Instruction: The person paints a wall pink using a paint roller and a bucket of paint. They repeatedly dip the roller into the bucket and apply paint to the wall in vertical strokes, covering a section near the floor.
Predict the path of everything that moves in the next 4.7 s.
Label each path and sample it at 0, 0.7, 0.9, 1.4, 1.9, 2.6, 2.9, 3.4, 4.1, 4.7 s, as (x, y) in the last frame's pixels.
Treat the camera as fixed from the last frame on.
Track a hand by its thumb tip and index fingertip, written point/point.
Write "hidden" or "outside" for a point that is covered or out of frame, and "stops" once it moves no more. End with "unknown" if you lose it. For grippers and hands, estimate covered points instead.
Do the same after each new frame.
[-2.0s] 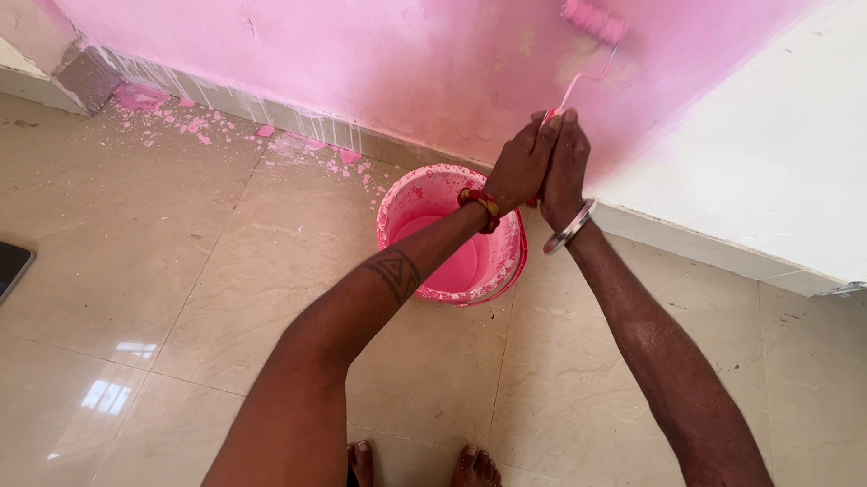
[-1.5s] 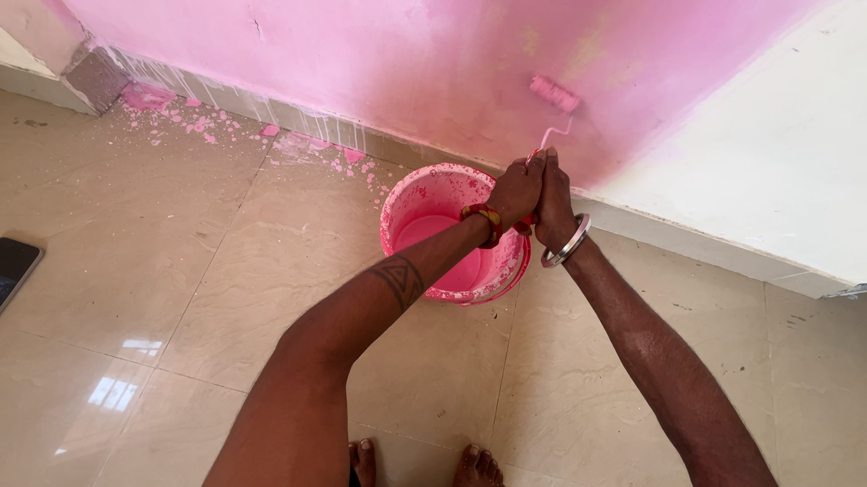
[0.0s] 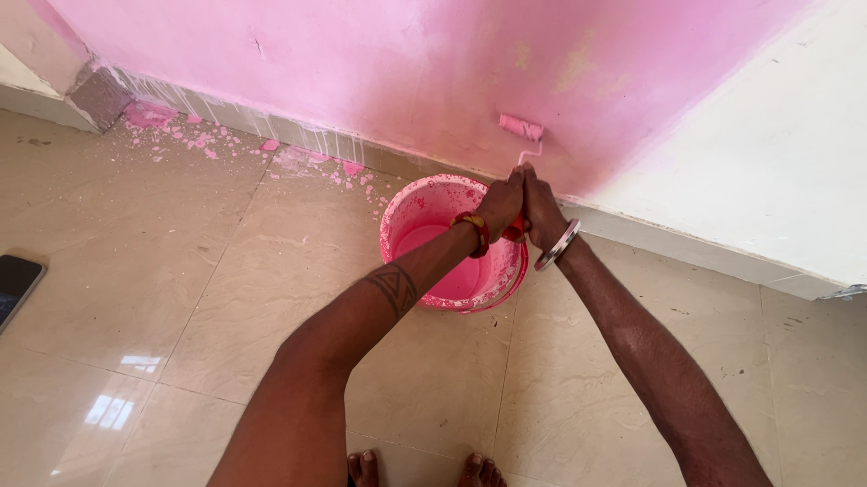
small paint roller with red handle: (522, 157) (544, 106) (530, 126) (521, 146) (537, 118) (514, 155) (545, 113) (521, 150) (546, 117) (546, 123)
left hand: (520, 163)/(530, 197) (532, 131)/(535, 140) (524, 146)/(529, 166) (520, 156)/(530, 186) (533, 140)/(533, 142) (514, 160)/(524, 193) (536, 134)/(536, 147) (520, 158)/(525, 182) (535, 136)/(536, 155) (537, 143)/(538, 156)
right hand: (530, 162)/(513, 190) (552, 124)/(515, 142) (538, 143)/(506, 164) (529, 153)/(511, 179) (547, 134)/(521, 153) (521, 159)/(505, 183) (548, 136)/(522, 147) (529, 157)/(509, 180) (552, 135)/(528, 144) (553, 140)/(519, 155)

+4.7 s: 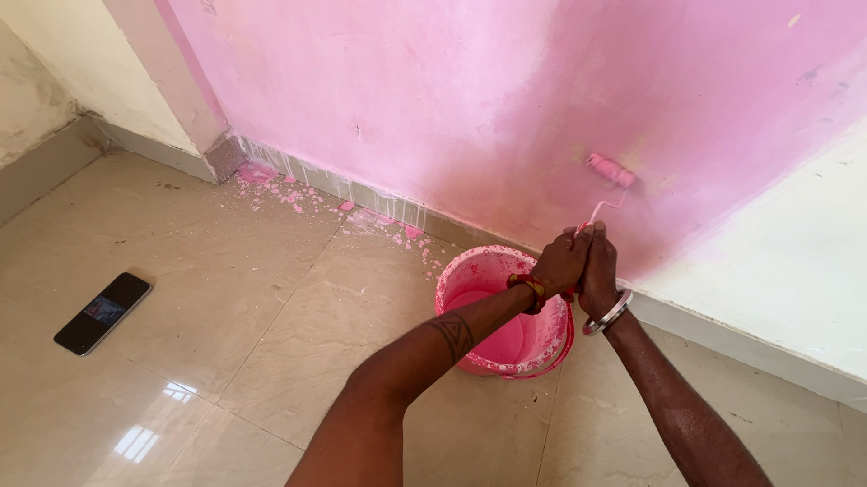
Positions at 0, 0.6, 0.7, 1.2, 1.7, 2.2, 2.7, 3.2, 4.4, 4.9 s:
small paint roller with red handle: (596, 210) (578, 229) (589, 215) (590, 203) (569, 229) (606, 192) (584, 215) (575, 227) (568, 234) (598, 200)
left hand: (587, 226)/(587, 239) (575, 239)/(580, 266) (584, 227)/(586, 243) (582, 223)/(580, 230) (568, 237)/(575, 266) (591, 216)/(596, 222) (577, 233)/(580, 249) (574, 233)/(579, 262) (567, 241)/(576, 272) (587, 220)/(589, 226)
right hand: (602, 225)/(569, 236) (585, 238)/(564, 257) (598, 227)/(570, 240) (596, 217)/(563, 231) (577, 235)/(556, 257) (611, 213)/(578, 220) (590, 230)/(563, 246) (583, 233)/(561, 254) (576, 238)/(555, 260) (605, 216)/(570, 228)

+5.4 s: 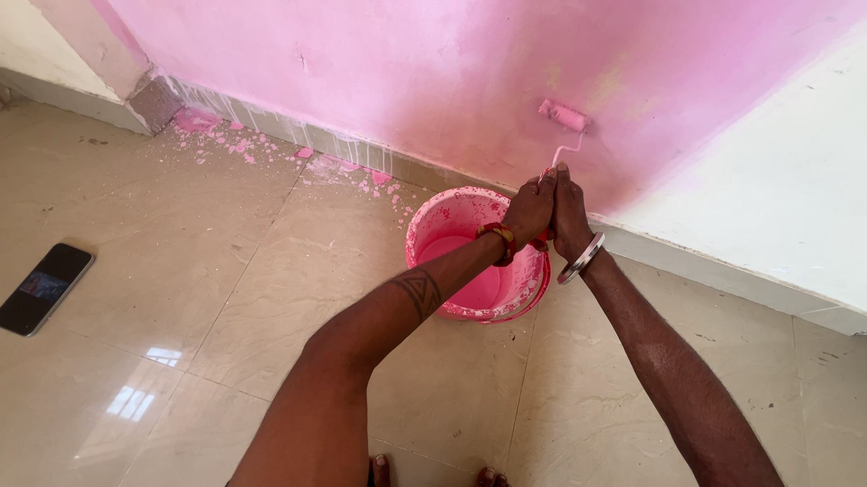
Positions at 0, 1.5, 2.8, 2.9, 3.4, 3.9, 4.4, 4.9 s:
small paint roller with red handle: (557, 153) (556, 159) (561, 121) (559, 122) (548, 119) (541, 123) (541, 127) (550, 133)
left hand: (553, 169)/(559, 193) (552, 173)/(560, 200) (545, 150)/(551, 153) (544, 151)/(549, 155) (532, 146)/(540, 152) (529, 144)/(537, 159) (526, 147)/(532, 168) (556, 163)/(518, 157)
right hand: (564, 165)/(536, 187) (563, 169)/(538, 194) (565, 146)/(531, 147) (564, 147)/(529, 147) (555, 133)/(517, 137) (552, 127)/(515, 131) (552, 128)/(510, 140) (550, 134)/(525, 127)

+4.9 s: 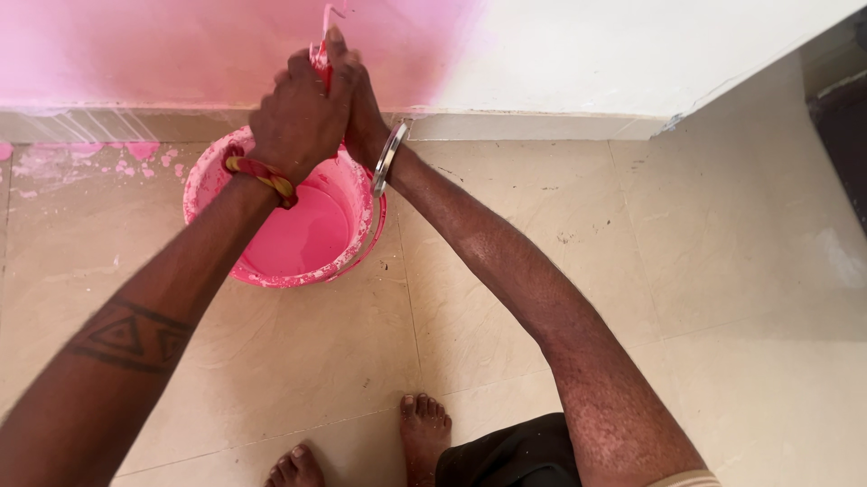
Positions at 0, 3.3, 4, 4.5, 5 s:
small paint roller with red handle: (325, 24) (333, 50) (317, 52) (320, 58) (315, 65)
left hand: (348, 60)/(308, 65) (561, 285)/(512, 193) (507, 252)/(474, 173) (490, 246)/(473, 164) (501, 263)/(488, 173)
right hand: (319, 26)/(292, 25) (340, 26)/(316, 76) (308, 9)/(285, 65) (310, 10)/(290, 69) (306, 15)/(288, 74)

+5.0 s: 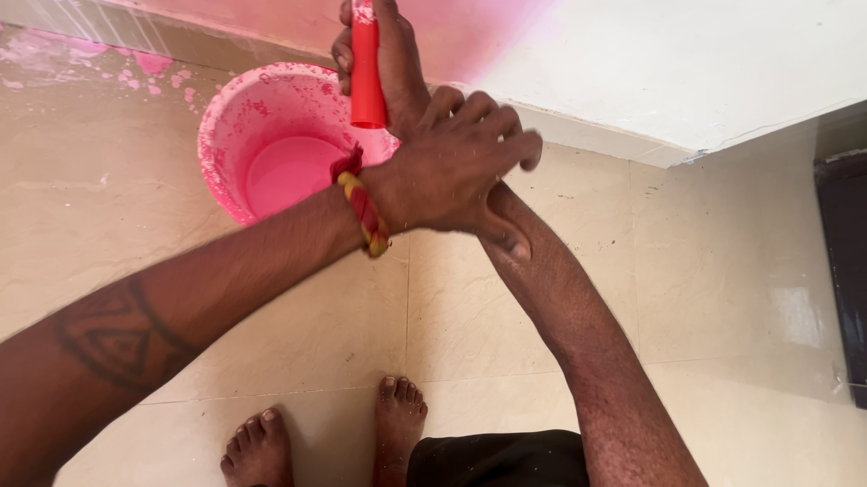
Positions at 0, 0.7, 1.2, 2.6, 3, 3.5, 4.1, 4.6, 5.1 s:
small paint roller with red handle: (363, 14) (344, 29) (350, 36) (319, 40) (322, 40) outside outside outside outside
left hand: (515, 263)/(520, 169) (532, 319)/(522, 209) (545, 311)/(566, 247) (528, 296)/(523, 283) (535, 314)/(528, 262) (593, 267)/(605, 223) (549, 129)/(533, 112) outside outside
right hand: outside/(331, 16) outside/(329, 38) outside/(334, 32) outside/(300, 24) outside/(314, 22) outside/(421, 22) outside/(438, 14) outside outside

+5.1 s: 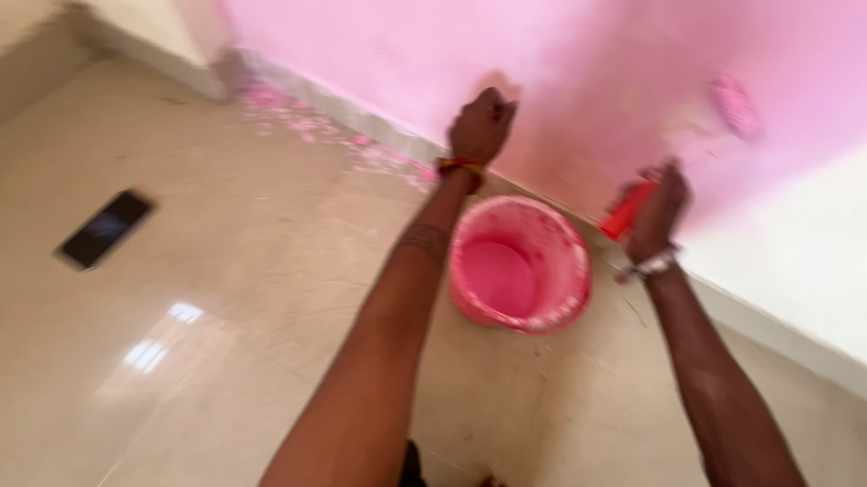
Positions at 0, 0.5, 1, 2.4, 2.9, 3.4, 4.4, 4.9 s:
small paint roller with red handle: (677, 157) (621, 172) (613, 185) (678, 178) (690, 173) stops
left hand: (518, 100)/(500, 111) (456, 135)/(439, 135) (388, 189)/(383, 197) (456, 486)/outside (630, 300)/(639, 294) (676, 466)/(647, 409) (684, 458)/(669, 414) (680, 449)/(669, 409)
right hand: (674, 159)/(645, 172) (603, 174)/(589, 192) (591, 188)/(588, 222) (643, 183)/(643, 205) (645, 181)/(648, 205) stops

